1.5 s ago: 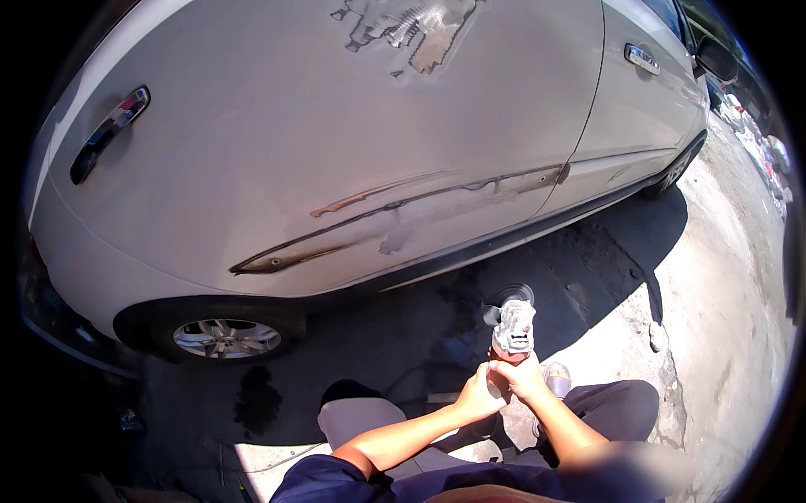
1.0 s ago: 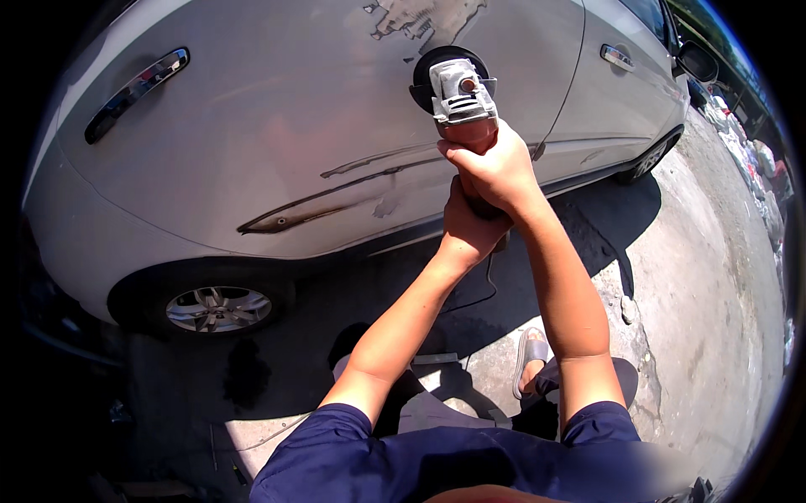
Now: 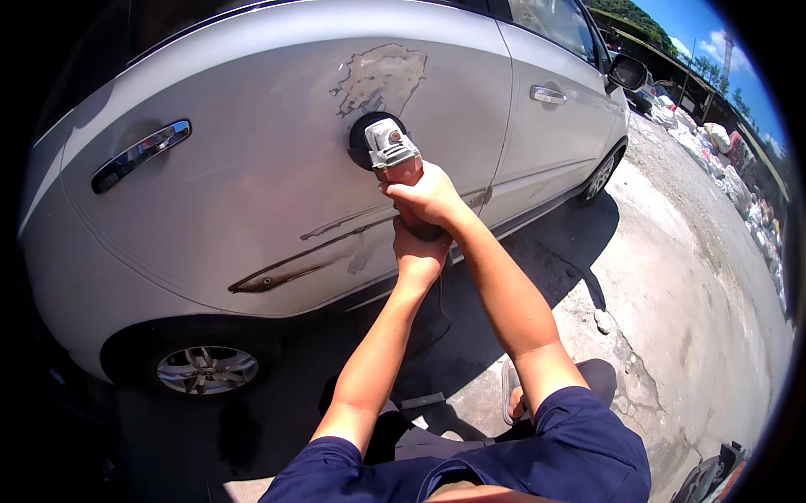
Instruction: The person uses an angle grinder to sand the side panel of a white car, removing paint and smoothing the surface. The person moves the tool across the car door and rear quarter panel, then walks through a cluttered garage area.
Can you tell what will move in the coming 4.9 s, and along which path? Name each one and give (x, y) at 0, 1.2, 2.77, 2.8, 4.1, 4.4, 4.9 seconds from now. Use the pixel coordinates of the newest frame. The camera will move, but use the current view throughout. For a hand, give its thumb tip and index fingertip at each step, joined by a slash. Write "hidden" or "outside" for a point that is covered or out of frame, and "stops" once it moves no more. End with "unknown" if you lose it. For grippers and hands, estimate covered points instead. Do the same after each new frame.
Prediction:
orange and silver angle grinder: (401, 170) (383, 171) (380, 185) (381, 189) (393, 209) (384, 186) (384, 191)
left hand: (456, 219)/(416, 203) (418, 234)/(382, 221) (401, 263)/(381, 233) (403, 263)/(384, 233) (429, 271)/(391, 253) (419, 250)/(383, 235) (422, 253)/(388, 240)
right hand: (383, 187)/(393, 177) (360, 183)/(367, 184) (357, 208)/(363, 210) (359, 209)/(364, 211) (372, 220)/(377, 214) (363, 197)/(368, 194) (363, 202)/(369, 199)

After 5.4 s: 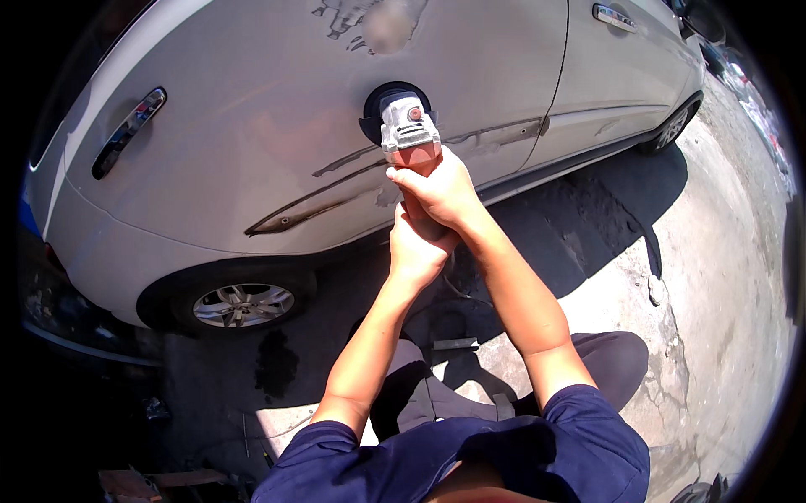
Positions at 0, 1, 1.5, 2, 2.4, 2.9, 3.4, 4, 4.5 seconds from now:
orange and silver angle grinder: (413, 153) (401, 120) (430, 113) (396, 117) (471, 102) (460, 103) (421, 103) (422, 100) (405, 104)
left hand: (459, 223)/(434, 190) (460, 190)/(429, 156) (474, 193)/(458, 163) (467, 185)/(436, 157) (519, 179)/(494, 150) (525, 170)/(495, 132) (497, 170)/(463, 135) (504, 157)/(465, 127) (495, 163)/(463, 131)
right hand: (390, 172)/(404, 154) (376, 136)/(397, 121) (402, 128)/(426, 117) (376, 139)/(395, 121) (445, 117)/(463, 108) (438, 124)/(468, 106) (406, 125)/(428, 103) (403, 125)/(430, 99) (389, 133)/(426, 103)

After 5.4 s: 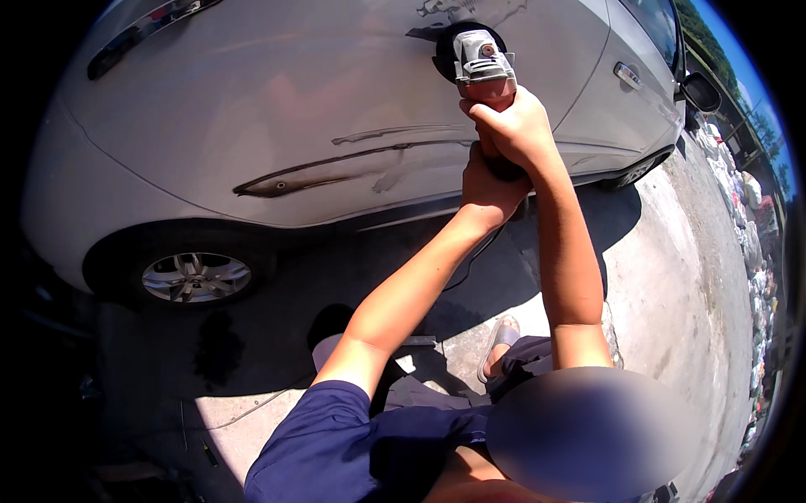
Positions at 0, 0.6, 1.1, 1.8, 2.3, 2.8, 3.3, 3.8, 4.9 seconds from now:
orange and silver angle grinder: (487, 89) (499, 82) (475, 76) (497, 78) (460, 89) (455, 86) (457, 80) (454, 62) (424, 83)
left hand: (534, 170)/(499, 140) (546, 158)/(509, 127) (549, 151)/(515, 119) (536, 164)/(503, 128) (521, 164)/(494, 131) (517, 161)/(478, 125) (514, 159)/(465, 132) (510, 144)/(467, 123) (490, 153)/(451, 130)
right hand: (458, 108)/(481, 99) (477, 102)/(498, 92) (457, 95)/(484, 80) (469, 92)/(484, 89) (441, 107)/(466, 93) (437, 103)/(458, 87) (441, 99)/(449, 87) (434, 89)/(439, 80) (419, 107)/(417, 92)

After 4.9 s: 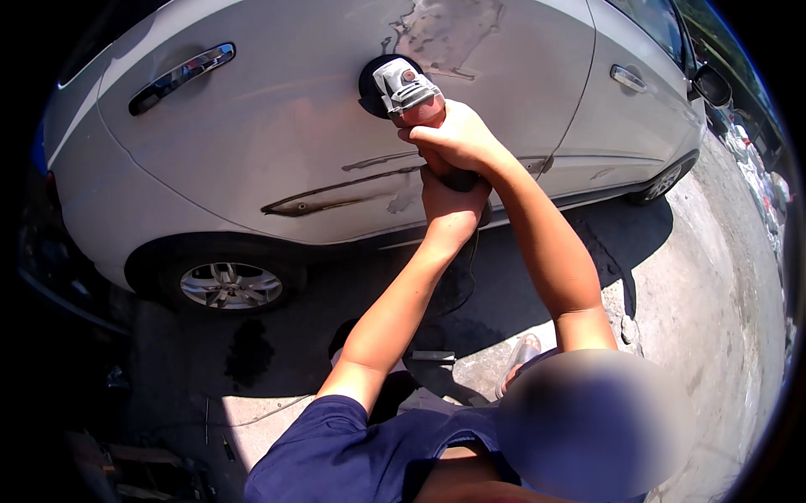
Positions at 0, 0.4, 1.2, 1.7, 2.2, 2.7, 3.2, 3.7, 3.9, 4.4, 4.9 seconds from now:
orange and silver angle grinder: (419, 111) (455, 160) (455, 206) (405, 127) (431, 126) (422, 120) (442, 120) (427, 121) (449, 111) (437, 104) (420, 96)
left hand: (487, 171)/(452, 152) (497, 234)/(459, 201) (486, 265)/(453, 219) (471, 194)/(438, 156) (492, 198)/(458, 157) (496, 188)/(465, 151) (500, 190)/(471, 152) (498, 184)/(467, 149) (504, 186)/(470, 155) (502, 174)/(473, 142) (494, 158)/(462, 128)
right hand: (412, 134)/(412, 119) (436, 181)/(443, 160) (430, 218)/(442, 196) (383, 151)/(417, 130) (411, 148)/(443, 131) (407, 141)/(431, 121) (417, 138)/(444, 123) (409, 141)/(436, 120) (425, 132)/(444, 118) (421, 126)/(436, 112) (406, 117)/(424, 100)

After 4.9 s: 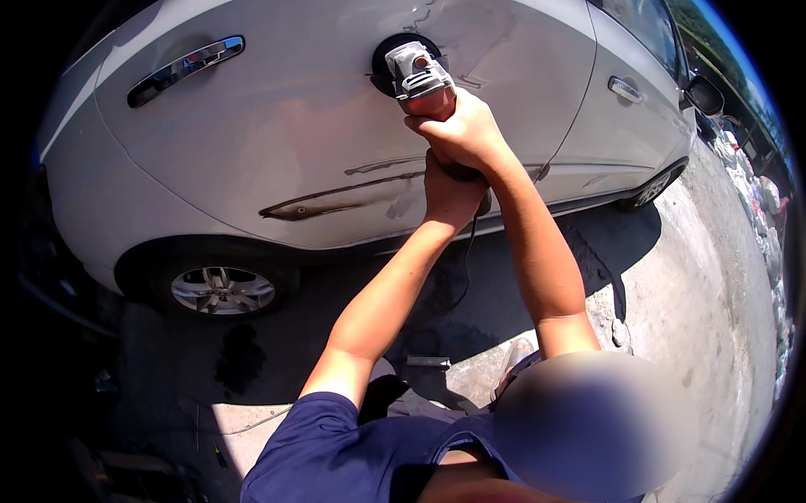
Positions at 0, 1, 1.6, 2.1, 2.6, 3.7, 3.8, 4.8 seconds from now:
orange and silver angle grinder: (428, 101) (441, 110) (444, 92) (402, 123) (405, 119) (394, 140) (396, 139) (473, 141)
left hand: (499, 165)/(467, 134) (481, 186)/(443, 166) (478, 174)/(449, 156) (462, 189)/(424, 172) (462, 187)/(434, 174) (447, 204)/(406, 183) (448, 203)/(407, 183) (492, 204)/(478, 192)
right hand: (415, 121)/(431, 106) (424, 126)/(423, 120) (423, 103)/(428, 106) (385, 138)/(391, 132) (388, 138)/(394, 133) (376, 157)/(385, 142) (377, 157)/(386, 142) (457, 146)/(460, 137)

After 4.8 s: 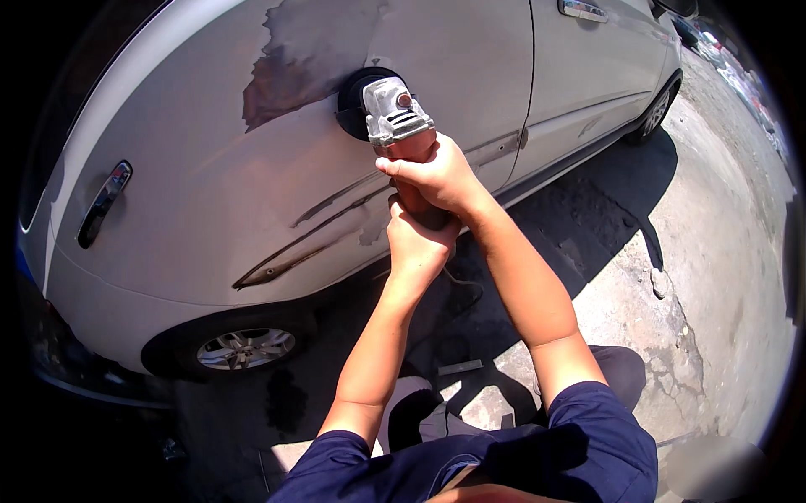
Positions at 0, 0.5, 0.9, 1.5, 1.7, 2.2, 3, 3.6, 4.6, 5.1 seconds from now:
orange and silver angle grinder: (405, 145) (405, 118) (391, 124) (406, 135) (414, 102) (405, 139) (419, 134) (414, 108) (427, 158) (463, 198)
left hand: (456, 208)/(437, 198) (460, 192)/(423, 176) (454, 198)/(429, 184) (461, 197)/(425, 182) (464, 187)/(427, 172) (467, 199)/(433, 178) (460, 208)/(442, 186) (462, 194)/(425, 178) (471, 221)/(454, 202) (478, 264)/(444, 245)
right hand: (380, 164)/(387, 147) (377, 144)/(384, 132) (369, 155)/(378, 139) (379, 149)/(387, 133) (387, 129)/(394, 124) (379, 148)/(388, 134) (391, 143)/(398, 130) (390, 135)/(397, 124) (402, 166)/(405, 152) (444, 203)/(446, 200)

